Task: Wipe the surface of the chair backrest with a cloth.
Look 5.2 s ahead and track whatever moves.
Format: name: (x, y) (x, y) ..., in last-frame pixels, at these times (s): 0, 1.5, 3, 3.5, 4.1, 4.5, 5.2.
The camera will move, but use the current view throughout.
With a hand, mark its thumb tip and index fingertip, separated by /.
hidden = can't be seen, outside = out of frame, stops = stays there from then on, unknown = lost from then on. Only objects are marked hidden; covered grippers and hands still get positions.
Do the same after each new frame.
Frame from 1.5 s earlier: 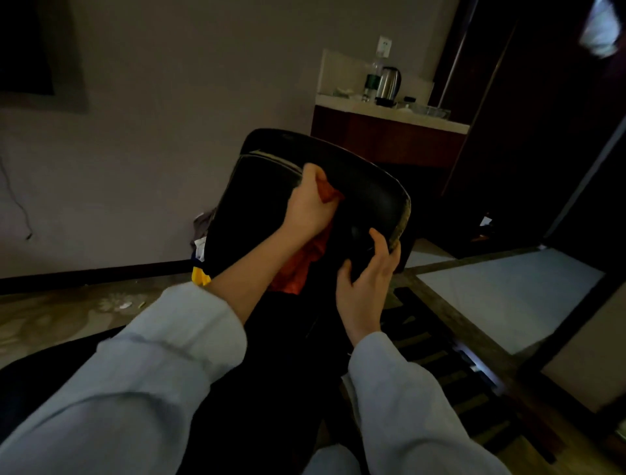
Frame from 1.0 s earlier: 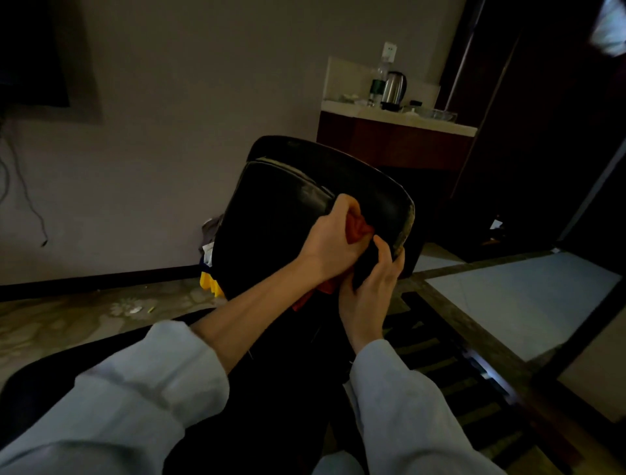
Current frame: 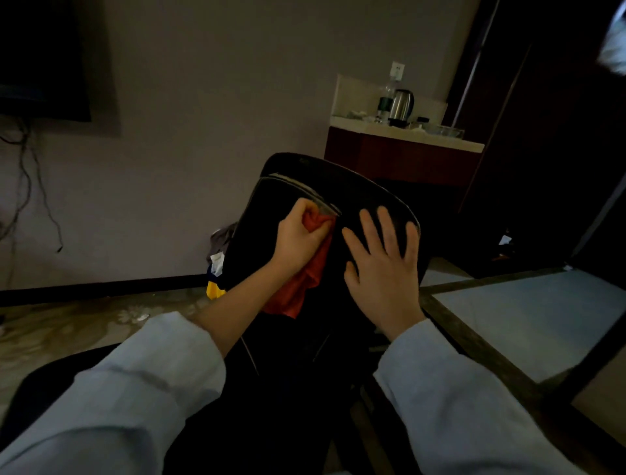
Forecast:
red cloth: (305, 264) (299, 276) (305, 258) (306, 245) (302, 270) (328, 255) (287, 310)
left hand: (329, 222)/(320, 216) (312, 222)/(306, 225) (319, 236)/(318, 232) (312, 200)/(312, 204) (312, 252)/(311, 250) (346, 238)/(346, 232) (293, 280)/(294, 278)
right hand: (352, 265)/(351, 229) (353, 258)/(362, 240) (353, 257)/(355, 240) (352, 254)/(353, 239) (354, 263)/(357, 242) (354, 285)/(373, 252) (346, 296)/(352, 274)

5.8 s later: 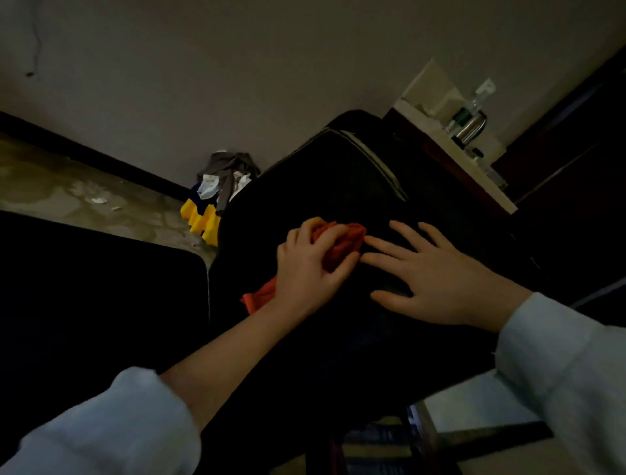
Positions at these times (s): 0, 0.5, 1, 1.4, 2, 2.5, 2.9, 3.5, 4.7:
red cloth: (328, 253) (293, 234) (340, 224) (277, 259) (303, 212) (307, 256) (292, 218) (314, 260) (255, 301)
left hand: (355, 253)/(347, 223) (308, 226)/(302, 208) (365, 214)/(361, 193) (291, 250)/(285, 236) (322, 205)/(318, 190) (330, 248)/(326, 230) (308, 211)/(304, 198) (345, 253)/(341, 232) (262, 302)/(256, 284)
right hand: (373, 294)/(349, 245) (360, 289)/(344, 247) (361, 286)/(364, 225) (358, 285)/(348, 240) (358, 281)/(352, 233) (355, 276)/(356, 216) (354, 275)/(350, 228) (350, 283)/(340, 241) (317, 338)/(307, 296)

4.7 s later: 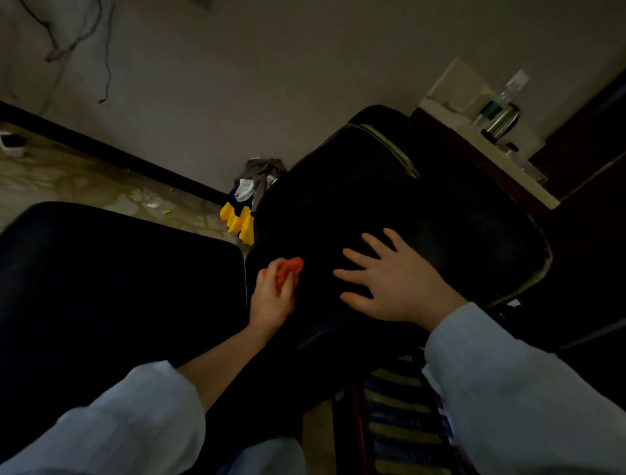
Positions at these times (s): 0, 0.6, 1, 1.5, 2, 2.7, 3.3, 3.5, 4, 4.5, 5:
red cloth: (287, 273) (363, 296) (302, 324) (370, 293) (305, 322) (289, 212) (307, 206) (307, 183) (281, 221) (285, 188) (267, 250)
left hand: (292, 274)/(287, 259) (400, 296)/(400, 265) (329, 340)/(333, 309) (407, 307)/(410, 277) (318, 322)/(315, 296) (302, 200)/(299, 189) (325, 197)/(324, 185) (322, 174)/(320, 161) (294, 211)/(292, 202) (295, 178)/(294, 171) (273, 243)/(268, 236)
right hand: (337, 291)/(329, 262) (408, 318)/(418, 273) (419, 321)/(428, 274) (418, 334)/(432, 282) (326, 328)/(345, 308) (327, 213)/(316, 197) (328, 214)/(323, 189) (341, 196)/(327, 189) (339, 216)/(327, 193) (333, 222)/(317, 202) (322, 233)/(302, 214)

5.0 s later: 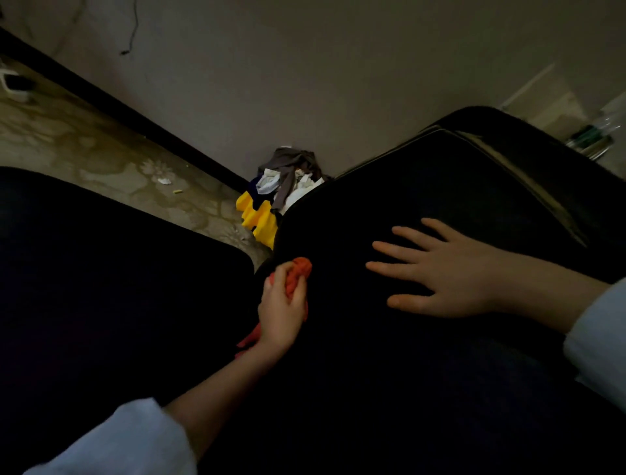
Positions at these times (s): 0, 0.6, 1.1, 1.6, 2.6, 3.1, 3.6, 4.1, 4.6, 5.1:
red cloth: (291, 284) (308, 242) (282, 336) (314, 263) (279, 222) (376, 225) (399, 167) (458, 216) (411, 164) (491, 196)
left hand: (301, 277)/(294, 264) (323, 235)/(317, 225) (290, 332)/(291, 326) (330, 253)/(325, 240) (285, 210)/(282, 211) (403, 220)/(402, 206) (416, 166)/(415, 159) (493, 227)/(490, 202) (424, 158)/(422, 155) (529, 207)/(540, 186)
right hand: (389, 297)/(360, 258) (376, 331)/(342, 303) (373, 348)/(335, 319) (370, 350)/(334, 324) (386, 288)/(359, 251) (425, 293)/(403, 246) (507, 320)/(461, 266) (507, 318)/(463, 263) (506, 317)/(464, 262) (516, 320)/(470, 264)

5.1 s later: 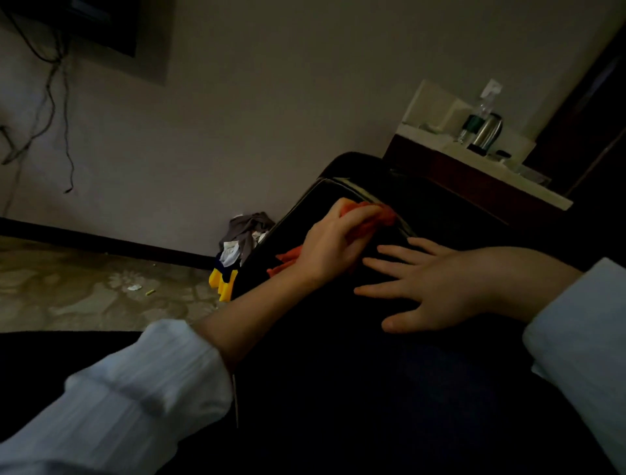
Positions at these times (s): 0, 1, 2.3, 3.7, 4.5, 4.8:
red cloth: (350, 227) (323, 204) (317, 204) (327, 228) (337, 228) (358, 240)
left hand: (375, 227)/(382, 207) (343, 182)/(343, 182) (342, 179)/(323, 168) (362, 189)/(361, 185) (369, 195)/(359, 187) (398, 212)/(396, 205)
right hand: (380, 323)/(348, 287) (376, 294)/(352, 265) (376, 291)/(351, 263) (386, 292)/(360, 258) (433, 314)/(396, 273) (450, 328)/(419, 273)

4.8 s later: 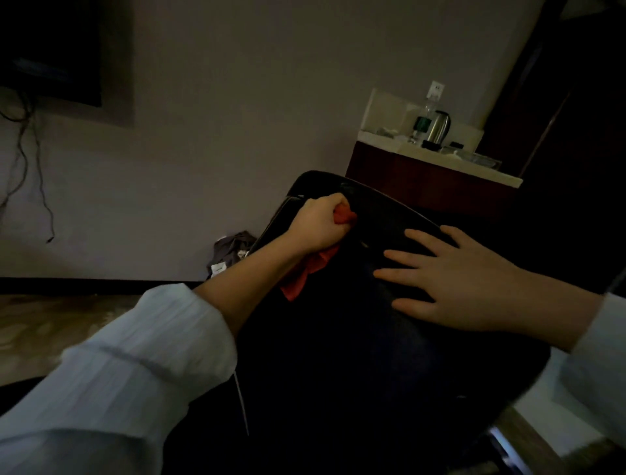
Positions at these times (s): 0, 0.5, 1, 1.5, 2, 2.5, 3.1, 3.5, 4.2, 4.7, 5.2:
red cloth: (321, 247) (320, 251) (339, 300) (353, 303) (371, 392) (374, 466) outside outside (445, 445) outside outside
left hand: (348, 220)/(347, 214) (346, 219)/(341, 213) (390, 279)/(399, 262) (388, 268)/(389, 255) (444, 360)/(453, 335) (404, 450)/(426, 422) outside outside (469, 466)/(509, 433) outside/(565, 421) outside
right hand: (386, 303)/(364, 266) (386, 309)/(367, 273) (394, 310)/(374, 292) (451, 381)/(439, 351) (463, 408)/(448, 369) outside/(439, 420) outside/(416, 446) outside/(411, 461) outside/(492, 471) outside/(486, 452) outside

